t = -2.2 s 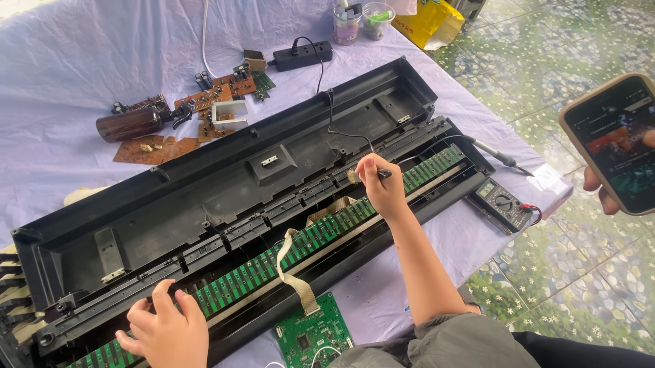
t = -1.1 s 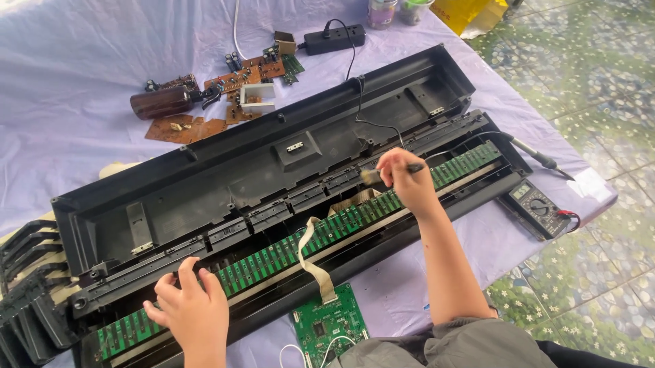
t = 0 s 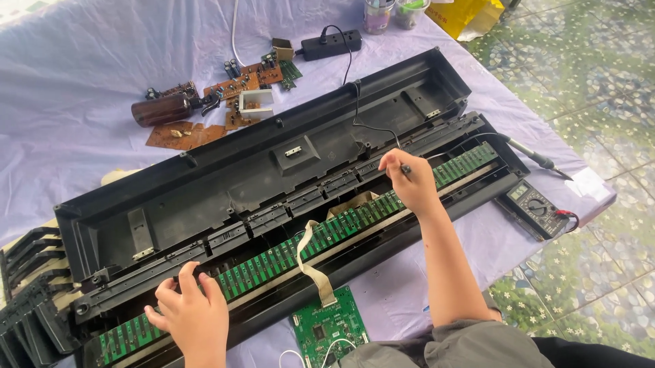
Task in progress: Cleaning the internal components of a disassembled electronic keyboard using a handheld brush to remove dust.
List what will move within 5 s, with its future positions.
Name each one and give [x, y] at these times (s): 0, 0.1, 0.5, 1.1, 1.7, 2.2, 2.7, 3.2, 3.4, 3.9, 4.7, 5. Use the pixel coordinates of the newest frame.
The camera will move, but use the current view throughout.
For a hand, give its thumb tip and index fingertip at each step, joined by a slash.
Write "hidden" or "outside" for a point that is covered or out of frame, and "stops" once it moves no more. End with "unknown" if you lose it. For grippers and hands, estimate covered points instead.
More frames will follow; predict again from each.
small black-handled brush: [400, 169] [400, 172] [407, 166] [411, 151] [405, 160] [409, 161] [406, 163] [388, 178] [382, 173] [380, 171] [394, 167] [393, 167]
right hand: [392, 155]/[384, 174] [402, 152]/[386, 170] [397, 153]/[386, 171] [404, 149]/[400, 145] [400, 156]/[388, 155] [410, 152]/[396, 156] [408, 157]/[395, 157] [391, 168]/[377, 171] [383, 170]/[371, 172] [380, 166]/[371, 170] [394, 160]/[385, 166] [388, 164]/[382, 174]

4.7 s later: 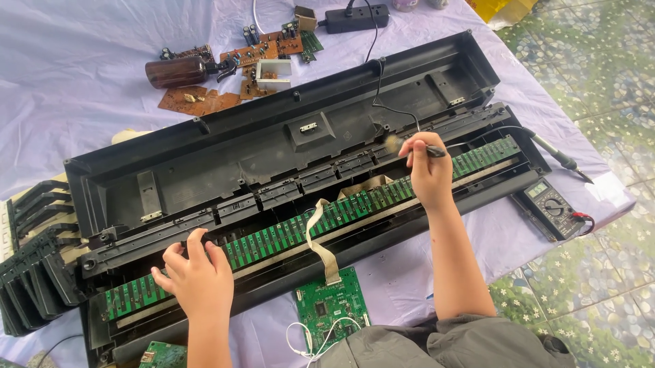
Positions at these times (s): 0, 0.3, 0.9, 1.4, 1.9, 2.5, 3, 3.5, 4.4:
small black-handled brush: [417, 148] [415, 148] [420, 159] [428, 161] [416, 166] [415, 163] [422, 155] [405, 142] [399, 147]
right hand: [418, 140]/[406, 146] [411, 144]/[402, 154] [423, 153]/[410, 157] [428, 156]/[416, 156] [423, 159]/[409, 160] [419, 161]/[404, 161] [421, 157]/[405, 154] [396, 139]/[385, 147] [387, 139]/[392, 155]

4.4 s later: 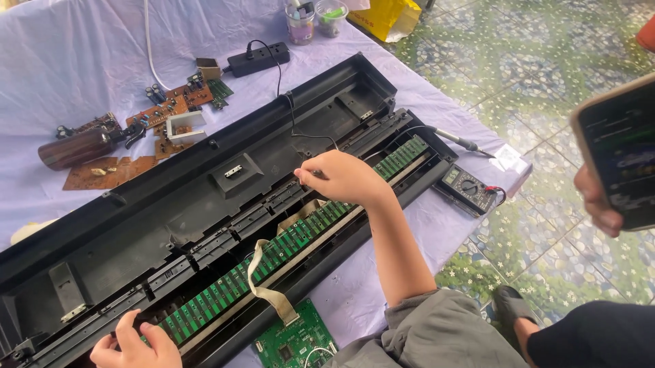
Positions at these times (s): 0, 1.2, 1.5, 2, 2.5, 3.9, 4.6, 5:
small black-handled brush: [312, 176] [311, 166] [311, 166] [312, 166] [312, 166] [307, 171] [298, 177] [272, 186]
right hand: [299, 172]/[310, 184] [300, 163]/[296, 172] [299, 163]/[295, 172] [300, 163]/[296, 173] [299, 163]/[296, 171] [298, 164]/[295, 177] [284, 171]/[280, 183] [254, 181]/[259, 196]

